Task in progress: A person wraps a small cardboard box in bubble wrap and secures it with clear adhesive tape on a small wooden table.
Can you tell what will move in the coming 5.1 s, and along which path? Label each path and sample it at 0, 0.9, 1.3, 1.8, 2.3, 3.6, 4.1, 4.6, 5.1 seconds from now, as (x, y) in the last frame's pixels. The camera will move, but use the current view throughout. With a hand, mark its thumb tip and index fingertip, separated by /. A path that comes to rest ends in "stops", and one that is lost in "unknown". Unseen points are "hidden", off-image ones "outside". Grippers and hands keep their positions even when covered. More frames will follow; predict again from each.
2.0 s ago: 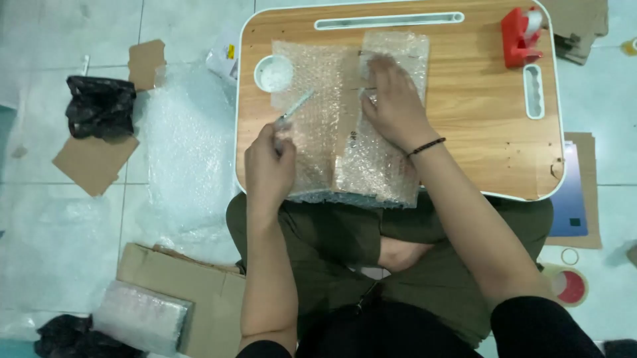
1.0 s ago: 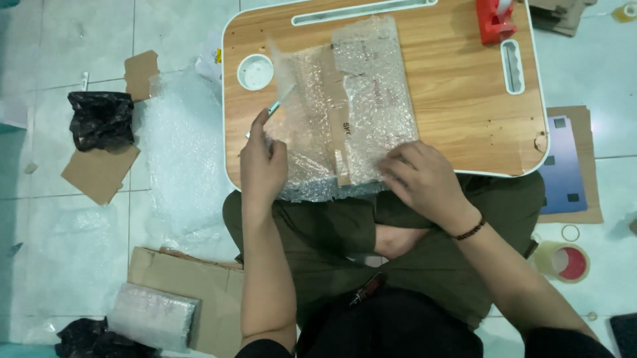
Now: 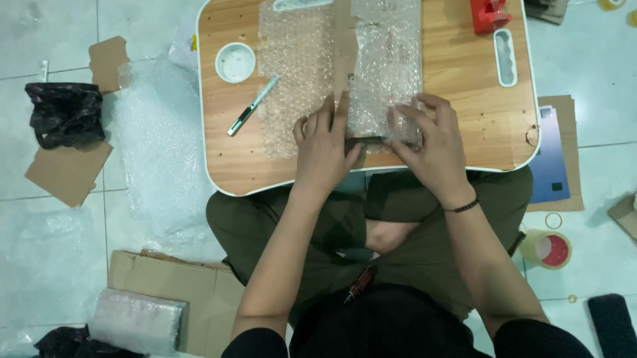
bubble wrap sheet: (341, 75) (334, 80) (333, 81) (348, 83) (370, 64) (372, 73) stops
small flat cardboard box: (376, 68) (373, 77) (371, 80) (381, 83) (377, 84) stops
left hand: (360, 146)/(345, 94) (371, 146)/(361, 127) (371, 163)/(342, 130) (286, 128)/(283, 132) (391, 118)/(384, 110) (394, 144)/(388, 100) (393, 148)/(390, 103) (419, 157)/(386, 102) (417, 152)/(387, 102)
right hand: (390, 141)/(397, 109) (424, 121)/(414, 116) (417, 128)/(410, 125) (400, 141)/(392, 132) (420, 135)/(399, 133) (385, 61)/(376, 34) (390, 65)/(378, 38) (395, 70)/(385, 24) (396, 72)/(389, 23)

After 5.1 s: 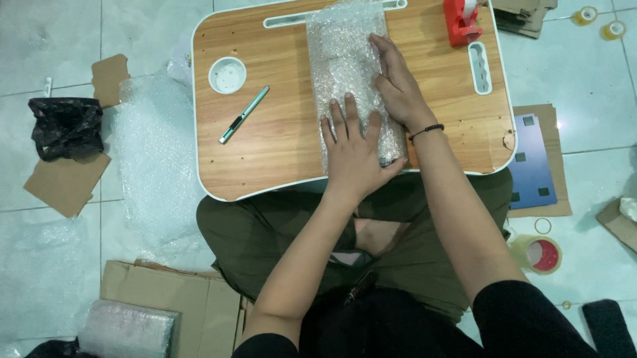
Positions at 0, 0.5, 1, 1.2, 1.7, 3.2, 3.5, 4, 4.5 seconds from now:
bubble wrap sheet: (353, 85) (352, 83) (315, 93) (316, 92) (317, 93) (313, 106) stops
small flat cardboard box: (358, 93) (356, 89) (353, 91) (349, 91) (349, 90) (345, 99) stops
clear tape roll with red core: (538, 254) (538, 254) (538, 254) (538, 254) (538, 254) (611, 205) (452, 154) (397, 167) (394, 232)
left hand: (402, 159)/(372, 112) (372, 130)/(358, 102) (236, 155)/(230, 141) (249, 156)/(220, 137) (322, 138)/(317, 113) (266, 231)/(270, 230) (379, 222)/(353, 176) (373, 177)/(370, 168) (368, 212)/(370, 216)
right hand: (381, 83)/(372, 38) (386, 62)/(383, 28) (354, 93)/(365, 43) (354, 96)/(359, 50) (355, 96)/(358, 47) (603, 209)/(628, 209) (452, 197)/(478, 172) (389, 203)/(408, 185) (382, 260)/(383, 200)

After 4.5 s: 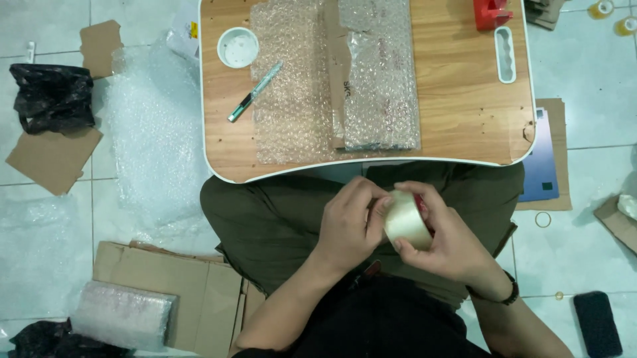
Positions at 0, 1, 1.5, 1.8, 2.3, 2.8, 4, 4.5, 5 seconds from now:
clear tape roll with red core: (408, 220) (379, 245) (374, 208) (378, 206) (392, 206) (385, 252) (390, 242) (390, 254) (398, 241)
left hand: (387, 198)/(387, 202) (386, 201)/(382, 197) (401, 245)/(369, 193) (410, 234)/(371, 185) (416, 226)/(390, 175) (385, 207)/(385, 204) (369, 179)/(375, 181) (363, 175)/(369, 181) (294, 146)/(300, 146)
right hand: (395, 248)/(398, 187) (379, 219)/(381, 224) (394, 183)/(390, 188) (398, 176)/(392, 182) (407, 170)/(399, 178) (386, 219)/(380, 229) (389, 269)/(368, 197) (389, 260)/(370, 196) (403, 271)/(380, 185)

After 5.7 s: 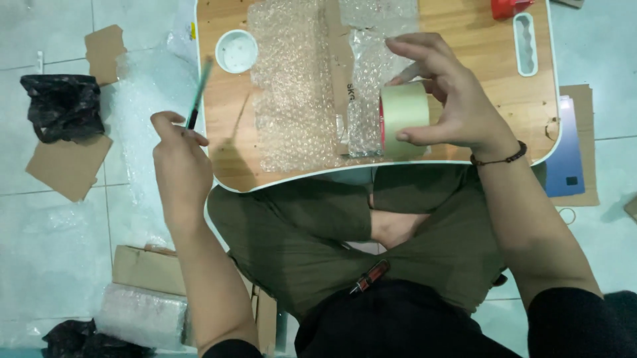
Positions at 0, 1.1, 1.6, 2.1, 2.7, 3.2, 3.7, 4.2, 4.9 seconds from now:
green utility knife: (198, 97) (379, 103) (384, 83) (234, 97) (223, 110) (224, 122) stops
clear tape roll with red core: (405, 121) (407, 120) (404, 116) (410, 124) (494, 120) (517, 109) stops
strip of clear tape: hidden hidden (397, 53) (412, 44) (475, 45) (395, 146) (364, 130) (361, 122) (359, 132)
left hand: (185, 143)/(178, 121) (349, 131)/(365, 85) (353, 101)/(351, 82) (227, 129)/(221, 100) (236, 139)/(223, 108) (381, 163)/(361, 105) (352, 128)/(349, 122) (343, 119)/(346, 122) (344, 129)/(346, 130)
right hand: (398, 139)/(392, 49) (395, 145)/(390, 42) (396, 146)/(389, 40) (402, 149)/(406, 38) (470, 123)/(481, 36) (432, 155)/(402, 141) (390, 132)/(390, 98) (387, 120)/(382, 116) (379, 125)/(393, 101)

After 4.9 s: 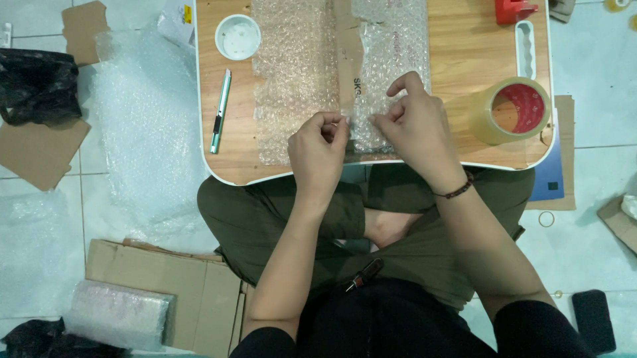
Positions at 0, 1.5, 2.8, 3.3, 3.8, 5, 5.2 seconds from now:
clear tape roll with red core: (512, 110) (512, 110) (512, 110) (512, 110) (513, 108) (434, 193) (433, 202)
left hand: (344, 123)/(345, 124) (335, 125)/(330, 119) (364, 130)/(365, 111) (360, 146)/(351, 114) (340, 170)/(341, 152) (415, 160)/(412, 161) (397, 159)/(394, 162)
right hand: (378, 121)/(393, 98) (364, 152)/(373, 103) (371, 134)/(369, 100) (380, 127)/(377, 103) (494, 149)/(531, 99) (433, 225)/(440, 205) (424, 223)/(443, 180)

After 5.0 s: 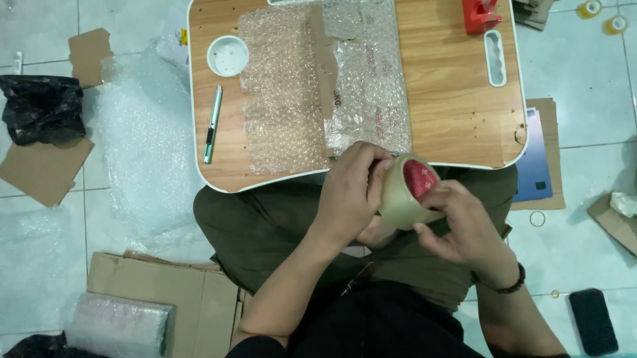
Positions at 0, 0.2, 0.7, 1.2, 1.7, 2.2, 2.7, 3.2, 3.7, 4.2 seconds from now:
green utility knife: (213, 124) (213, 124) (213, 124) (213, 124) (213, 124) (213, 124) (213, 124) (225, 128) (417, 187) (365, 161)
clear tape roll with red core: (410, 191) (409, 199) (395, 219) (400, 232) (395, 244) (395, 250) (403, 246) (434, 226) (432, 223) (447, 221)
strip of clear tape: hidden hidden hidden hidden hidden hidden hidden hidden (407, 156) (431, 129)
left hand: (389, 160)/(389, 162) (372, 160)/(372, 163) (374, 140)/(372, 141) (378, 132)/(375, 128) (385, 136)/(388, 131) (383, 137)/(390, 132) (309, 124)/(311, 100) (221, 149)/(219, 137) (394, 213)/(405, 176) (332, 188)/(345, 154)
right hand: (416, 224)/(422, 204) (407, 222)/(421, 179) (394, 237)/(395, 152) (404, 264)/(403, 171) (404, 273)/(378, 179) (401, 271)/(364, 180) (409, 268)/(379, 170) (436, 251)/(412, 137) (422, 254)/(412, 136) (437, 249)/(434, 123)

